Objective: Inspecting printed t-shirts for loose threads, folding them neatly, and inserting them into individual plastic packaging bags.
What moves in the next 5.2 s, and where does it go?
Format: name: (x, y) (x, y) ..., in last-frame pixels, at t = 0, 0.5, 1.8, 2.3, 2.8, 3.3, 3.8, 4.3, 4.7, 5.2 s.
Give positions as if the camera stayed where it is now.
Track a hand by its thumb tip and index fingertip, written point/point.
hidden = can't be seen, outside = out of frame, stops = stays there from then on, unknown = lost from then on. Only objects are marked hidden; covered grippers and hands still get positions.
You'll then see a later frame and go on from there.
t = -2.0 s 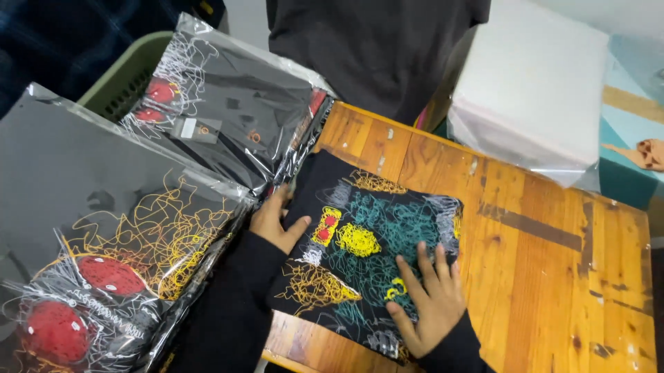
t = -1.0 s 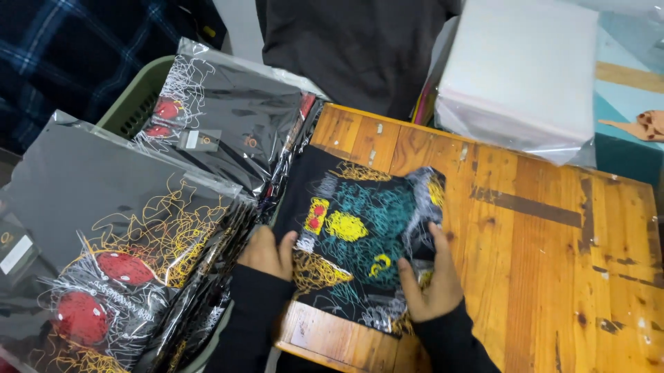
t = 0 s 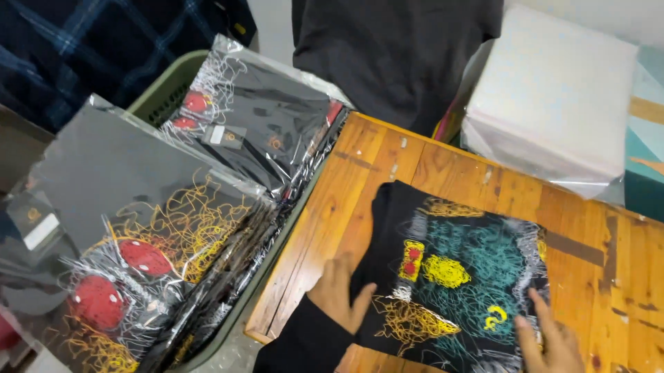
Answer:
black t-shirt with colorful scribble print: (451, 278) (460, 278) (457, 269) (446, 256) (451, 263) (448, 266) (449, 266) (449, 269) (469, 271) (522, 308)
left hand: (367, 285)/(347, 250) (384, 253)/(382, 220) (385, 186)/(392, 174) (385, 181)/(390, 173) (387, 190)/(392, 182) (387, 177)/(389, 175) (394, 179)/(393, 175) (381, 189)/(399, 172) (372, 218)/(396, 192) (412, 237)/(426, 216)
right hand: (525, 325)/(540, 295) (542, 277)/(570, 249) (488, 323)/(487, 341) (352, 300)/(366, 258) (375, 306)/(377, 273) (353, 313)/(356, 279) (353, 322)/(362, 282) (372, 319)/(383, 299) (482, 341)/(490, 343) outside

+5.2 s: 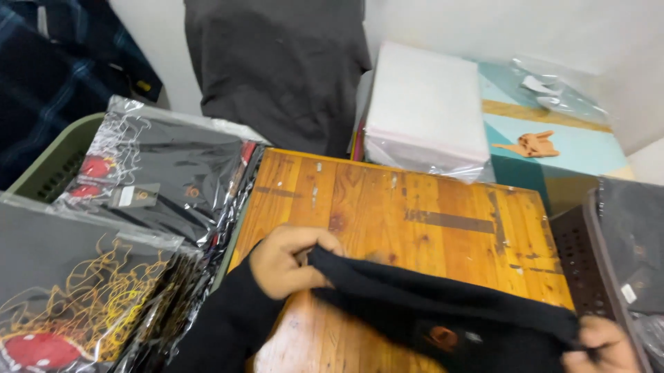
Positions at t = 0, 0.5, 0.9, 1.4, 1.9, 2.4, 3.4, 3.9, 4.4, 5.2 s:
black t-shirt with colorful scribble print: (446, 316) (389, 302) (387, 318) (389, 311) (385, 321) (396, 332) (406, 326) (447, 306) (412, 318) (439, 316)
left hand: (328, 282)/(334, 259) (338, 241)/(331, 216) (353, 283)/(352, 239) outside/(308, 344) outside/(303, 353) (394, 255)/(384, 222) (413, 297)/(410, 250) outside/(424, 360) (269, 360)/(274, 341) (276, 347)/(283, 293)
right hand: (564, 352)/(582, 332) (461, 263)/(470, 243) (431, 278)/(444, 247) outside/(473, 366) outside (444, 267)/(447, 244) (448, 263)/(449, 258) (554, 286)/(569, 297) (520, 328)/(549, 311) outside

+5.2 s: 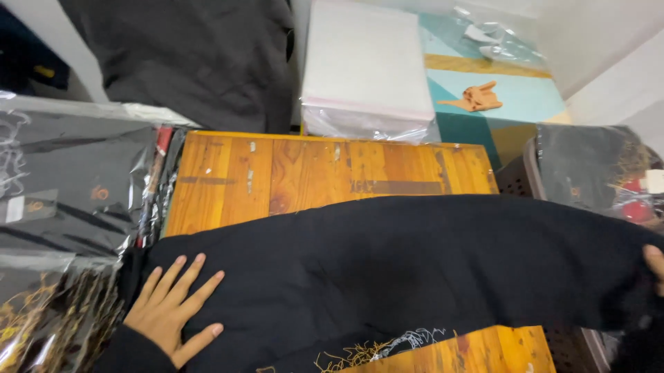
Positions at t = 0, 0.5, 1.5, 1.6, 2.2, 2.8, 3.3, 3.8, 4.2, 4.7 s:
black t-shirt with colorful scribble print: (389, 275) (395, 291) (332, 288) (328, 283) (314, 288) (318, 292) (361, 296) (317, 273) (317, 279) (319, 275)
left hand: (218, 329)/(218, 274) (202, 326)/(195, 265) (355, 229)/(349, 201) (383, 252)/(369, 211) (391, 309)/(362, 252) (378, 297)/(357, 242) (418, 323)/(401, 263) (286, 241)/(289, 237) (262, 243)/(272, 196) (278, 307)/(264, 259)
right hand: (632, 238)/(631, 233) (574, 283)/(573, 247) (368, 327)/(370, 304) (417, 319)/(417, 293) (444, 230)/(455, 205) (471, 272)/(485, 262) (559, 329)/(551, 295) (292, 359)/(274, 315) (328, 320)/(338, 271) (346, 341)/(353, 293)

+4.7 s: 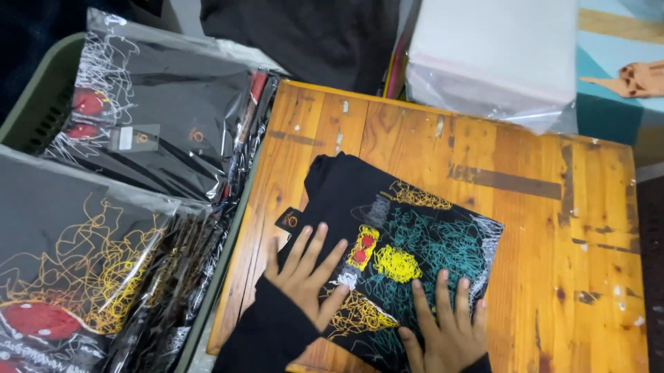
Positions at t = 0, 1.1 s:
left hand: (346, 292)/(338, 241) (343, 158)/(327, 162)
right hand: (404, 333)/(419, 288) (494, 216)/(498, 219)

